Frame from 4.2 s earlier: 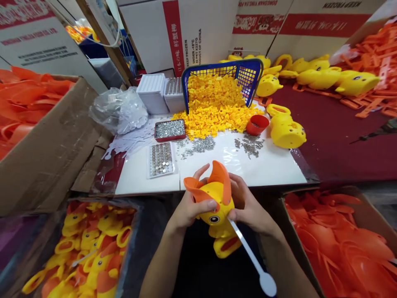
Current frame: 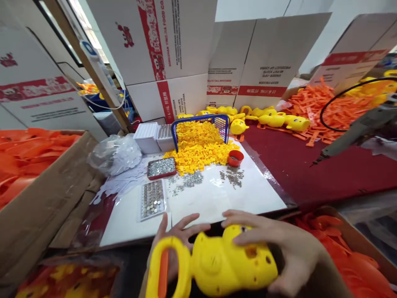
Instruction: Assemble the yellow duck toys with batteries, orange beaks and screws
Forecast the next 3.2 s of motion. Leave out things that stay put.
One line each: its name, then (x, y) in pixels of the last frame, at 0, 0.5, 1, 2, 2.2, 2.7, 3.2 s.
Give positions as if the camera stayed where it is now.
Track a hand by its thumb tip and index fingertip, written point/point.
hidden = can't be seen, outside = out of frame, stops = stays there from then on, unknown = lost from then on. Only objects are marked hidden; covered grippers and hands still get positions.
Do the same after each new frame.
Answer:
yellow duck toy body: (214, 263) (169, 275) (146, 292) outside outside outside outside
left hand: (168, 217)/(199, 219) (139, 285)/(156, 240) (136, 241)/(146, 253) (121, 248)/(135, 241) (126, 247)/(140, 239) (130, 243)/(145, 241) (131, 242)/(144, 240)
right hand: outside/(235, 246) (187, 260)/(170, 214) (171, 281)/(143, 235) (155, 206)/(153, 210) (155, 209)/(154, 211) (157, 203)/(156, 210) (157, 204)/(156, 210)

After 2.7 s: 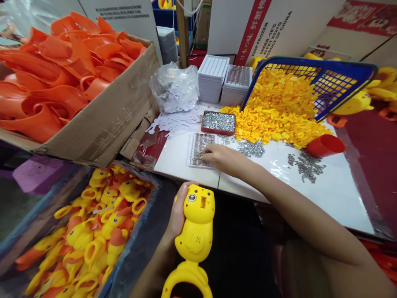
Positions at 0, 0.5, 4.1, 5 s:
yellow duck toy body: (195, 236) (197, 235) (246, 152) (249, 158)
left hand: (188, 183)/(196, 186) (188, 182)/(195, 185) (275, 113)/(268, 127) (279, 117)/(262, 127)
right hand: (209, 158)/(204, 163) (209, 159)/(205, 163) (287, 135)/(285, 130) (281, 142)/(275, 142)

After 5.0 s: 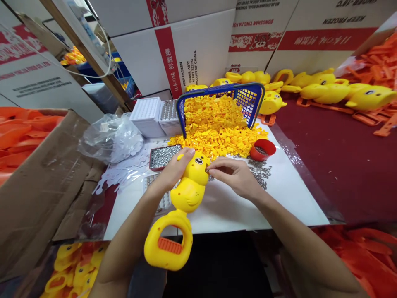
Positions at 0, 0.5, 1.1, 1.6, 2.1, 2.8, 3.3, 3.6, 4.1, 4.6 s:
yellow duck toy body: (185, 197) (190, 197) (196, 203) (208, 227) (209, 229) (214, 241) (216, 243) (211, 246) (219, 247) (237, 251)
small yellow battery cover: hidden hidden hidden hidden (232, 192) (216, 199) hidden hidden hidden hidden
silver button batteries: (208, 169) (209, 170) (208, 183) (207, 193) (210, 195) hidden hidden hidden hidden hidden
left hand: (198, 148)/(193, 157) (197, 149)/(194, 158) (199, 154)/(201, 160) (172, 192)/(183, 183) (177, 193)/(182, 189) (186, 197)/(195, 186) (204, 223)/(209, 207) (205, 220)/(209, 216) (214, 217)/(218, 212) (230, 219)/(235, 213)
right hand: (208, 171)/(206, 171) (210, 170)/(209, 174) (211, 172)/(213, 167) (214, 145)/(207, 150) (239, 195)/(230, 193) (224, 215)/(213, 203) (211, 176)/(205, 174) (212, 172)/(208, 173) (245, 182)/(242, 178) (245, 178)/(241, 173)

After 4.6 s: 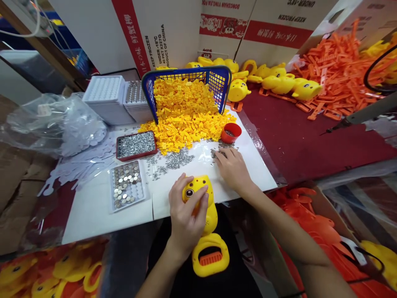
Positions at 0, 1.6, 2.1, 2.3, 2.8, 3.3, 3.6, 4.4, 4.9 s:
yellow duck toy body: (208, 219) (212, 219) (215, 217) (228, 217) (233, 217) (233, 218) (231, 218) (230, 219) (228, 219)
electric screwdriver: (371, 113) (371, 113) (344, 110) (335, 129) (368, 179) hidden hidden (319, 190) hidden
left hand: (202, 195)/(206, 188) (208, 191)/(212, 188) (212, 190)/(218, 186) (226, 188)/(229, 188) (235, 190)/(240, 190) (237, 190)/(242, 190) (236, 190)/(239, 188) (240, 196)/(233, 181) (236, 194)/(231, 184)
right hand: (216, 159)/(213, 155) (290, 142)/(279, 139) (365, 94)/(344, 101) (372, 125)/(323, 123) (357, 193)/(307, 177) (372, 182)/(324, 174) (380, 200)/(330, 184) (315, 199)/(298, 189) (317, 195)/(285, 183)

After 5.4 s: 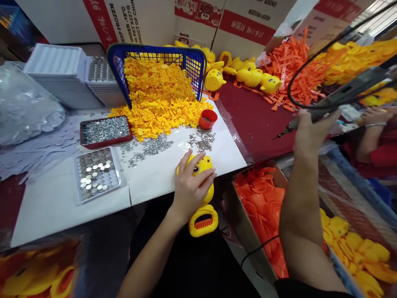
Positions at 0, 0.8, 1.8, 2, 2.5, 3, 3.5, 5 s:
yellow duck toy body: (205, 194) (200, 192) (173, 208) (175, 208) (170, 207) (168, 205) (168, 205) (153, 242)
electric screwdriver: (338, 99) (309, 112) stops
orange lower beak: hidden hidden (193, 168) (192, 168) (196, 178) (198, 186) (196, 190) (196, 231)
small yellow battery cover: hidden (208, 173) (177, 189) (179, 184) (182, 190) (183, 192) (184, 191) hidden
left hand: (212, 174)/(214, 173) (210, 182)/(195, 152) (180, 190)/(156, 162) (182, 188)/(159, 163) (184, 196)/(169, 165) (184, 204)/(176, 170) (187, 203)/(179, 169) (164, 245)/(166, 254)
right hand: (297, 111)/(315, 109) (244, 183)/(246, 186) (200, 183)/(185, 182) (195, 185)/(179, 183) (193, 192)/(192, 185) (193, 201)/(193, 189) (190, 200)/(197, 182) (191, 230)/(165, 213)

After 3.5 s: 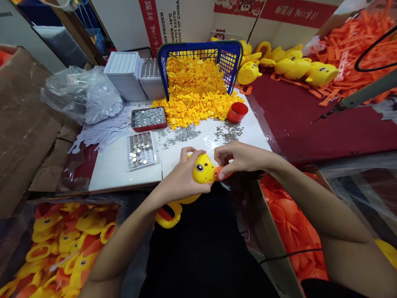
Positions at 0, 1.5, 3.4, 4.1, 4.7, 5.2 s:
yellow duck toy body: (194, 184) (181, 207) (199, 171) (198, 173) stops
orange lower beak: (221, 173) (221, 201) (209, 130) (207, 130) (204, 133) (204, 136)
orange upper beak: hidden hidden hidden hidden (168, 148) (176, 137)
left hand: (210, 185)/(206, 155) (189, 214)/(192, 217) outside unknown
right hand: (216, 180)/(223, 167) (217, 199)/(194, 183) (209, 148)/(197, 152) (208, 144)/(196, 154) (203, 147)/(191, 148) (203, 150)/(189, 149)

